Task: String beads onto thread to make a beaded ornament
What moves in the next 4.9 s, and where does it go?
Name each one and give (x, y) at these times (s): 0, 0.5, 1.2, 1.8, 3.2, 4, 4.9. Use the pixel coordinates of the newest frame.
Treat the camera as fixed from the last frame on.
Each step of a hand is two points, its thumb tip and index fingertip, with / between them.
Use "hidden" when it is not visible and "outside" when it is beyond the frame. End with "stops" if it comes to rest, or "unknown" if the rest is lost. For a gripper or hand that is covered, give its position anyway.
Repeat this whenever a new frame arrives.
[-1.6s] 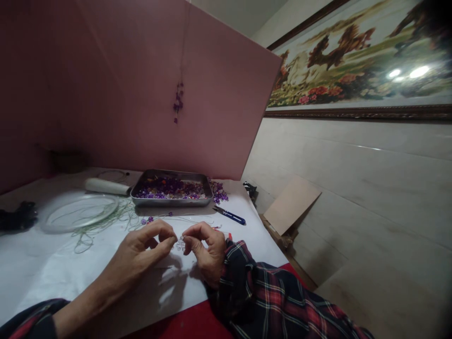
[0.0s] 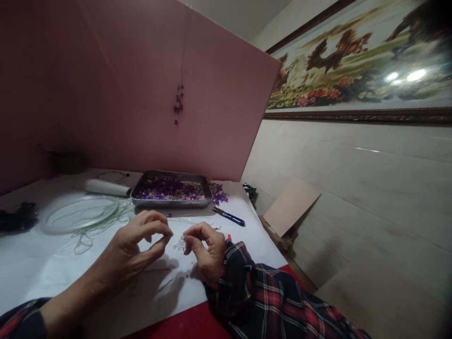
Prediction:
right hand: (187, 237)/(183, 241) (186, 236)/(183, 239) (187, 236)/(184, 239) (186, 236)/(182, 240) (180, 243)/(178, 243) (178, 245)/(176, 245) (181, 242)/(179, 246)

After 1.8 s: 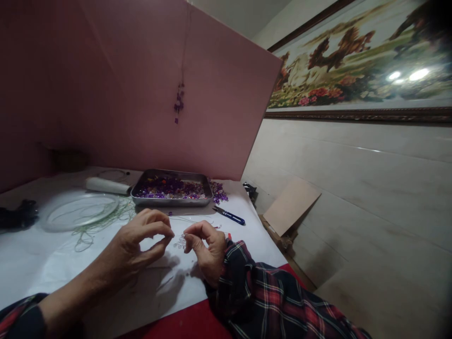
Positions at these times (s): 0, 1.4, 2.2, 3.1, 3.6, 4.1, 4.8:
clear bead cluster on thin thread: (182, 243) (177, 249) (176, 249) (178, 247) (179, 245) (179, 246) (177, 252)
left hand: (165, 236)/(173, 241) (168, 239)/(173, 248) (168, 239)/(173, 248) (174, 236)/(177, 242) (174, 236)/(174, 243) (171, 226)/(172, 237) (177, 240)/(173, 250)
right hand: (187, 235)/(183, 238) (180, 242)/(179, 242) (179, 244)/(177, 244) (182, 241)/(180, 245) (183, 238)/(182, 242) (183, 240)/(181, 244) (182, 243)/(180, 249)

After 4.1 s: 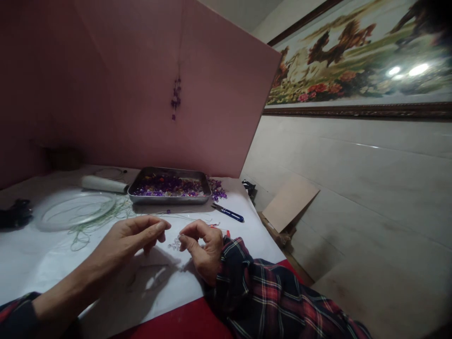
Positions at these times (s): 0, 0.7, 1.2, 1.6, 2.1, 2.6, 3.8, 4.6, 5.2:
clear bead cluster on thin thread: (176, 244) (174, 249) (174, 250) (175, 250) (175, 250) (174, 252) (170, 237) (173, 240) (169, 237)
left hand: (167, 224)/(169, 235) (174, 238)/(170, 248) (175, 241)/(175, 247) (176, 241)/(177, 244) (176, 240)/(177, 250) (179, 236)/(171, 246) (172, 233)/(168, 230) (175, 236)/(173, 240) (169, 232)/(161, 231)
right hand: (180, 237)/(179, 241) (179, 241)/(177, 246) (177, 242)/(176, 247) (177, 242)/(175, 247) (178, 242)/(176, 247) (176, 242)/(177, 247) (185, 232)/(182, 237) (183, 237)/(179, 242) (192, 227)/(188, 231)

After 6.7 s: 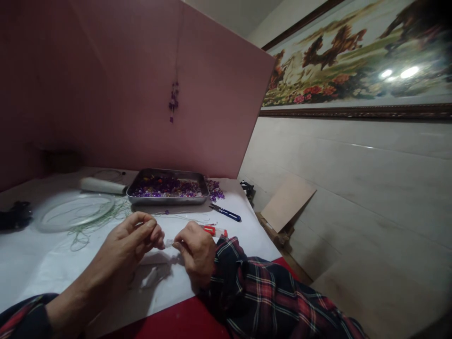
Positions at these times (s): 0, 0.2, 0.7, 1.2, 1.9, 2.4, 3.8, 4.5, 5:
clear bead cluster on thin thread: (169, 243) (167, 242) (167, 253) (167, 253) (173, 246) (175, 243) stops
left hand: (159, 219)/(153, 229) (157, 218)/(151, 227) (167, 227)/(158, 234) (171, 230)/(164, 239) (163, 254)/(159, 259) (165, 245)/(160, 251) (172, 239)/(175, 236) (166, 242)/(165, 252) (174, 239)/(174, 242)
right hand: (174, 241)/(173, 245) (174, 241)/(180, 248) (173, 239)/(178, 247) (171, 240)/(176, 249) (179, 230)/(180, 240) (177, 235)/(178, 238) (176, 236)/(181, 241) (174, 239)/(181, 240) (174, 240)/(181, 238)

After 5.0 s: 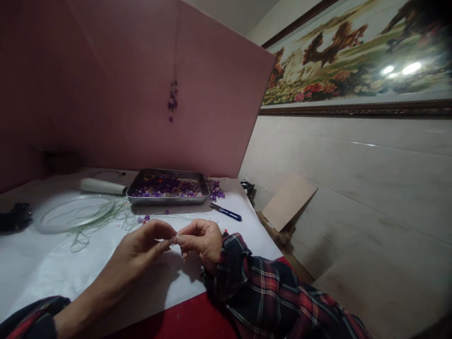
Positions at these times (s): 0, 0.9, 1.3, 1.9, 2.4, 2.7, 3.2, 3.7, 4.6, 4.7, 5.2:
clear bead cluster on thin thread: (174, 241) (177, 241) (176, 252) (177, 245) (175, 237) (171, 241) (178, 249) (180, 246) (179, 248) (177, 247) (177, 251)
left hand: (174, 240)/(174, 242) (180, 239)/(177, 235) (185, 242)/(182, 247) (167, 236)/(169, 239) (166, 227)/(158, 229) (165, 227)/(155, 231) (173, 229)/(162, 241) (176, 241)/(176, 250) (174, 233)/(170, 244) (174, 232)/(169, 245) (174, 235)/(166, 248)
right hand: (174, 240)/(181, 238) (182, 237)/(182, 248) (182, 243)/(178, 255) (183, 236)/(182, 251) (184, 237)/(187, 243) (181, 237)/(184, 248) (183, 230)/(180, 240) (186, 227)/(183, 238) (188, 222)/(186, 237) (189, 222)/(187, 238) (184, 229)/(186, 243)

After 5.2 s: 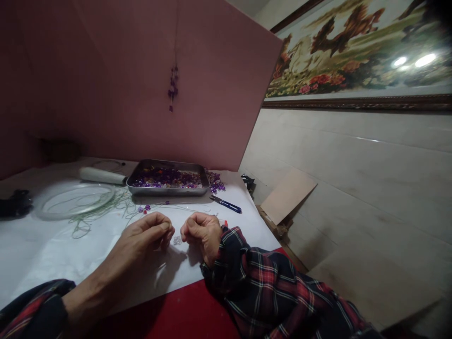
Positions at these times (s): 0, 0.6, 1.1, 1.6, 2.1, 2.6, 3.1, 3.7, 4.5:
left hand: (174, 224)/(166, 237) (175, 225)/(168, 235) (179, 230)/(169, 240) (177, 231)/(171, 240) (177, 230)/(171, 239) (171, 225)/(171, 230) (174, 226)/(180, 227) (172, 232)/(173, 239) (179, 238)/(179, 236)
right hand: (184, 219)/(186, 232) (179, 222)/(180, 237) (179, 222)/(179, 234) (180, 225)/(178, 235) (183, 226)/(182, 235) (177, 229)/(178, 235) (173, 236)/(176, 238) (172, 232)/(182, 230) (183, 231)/(182, 236)

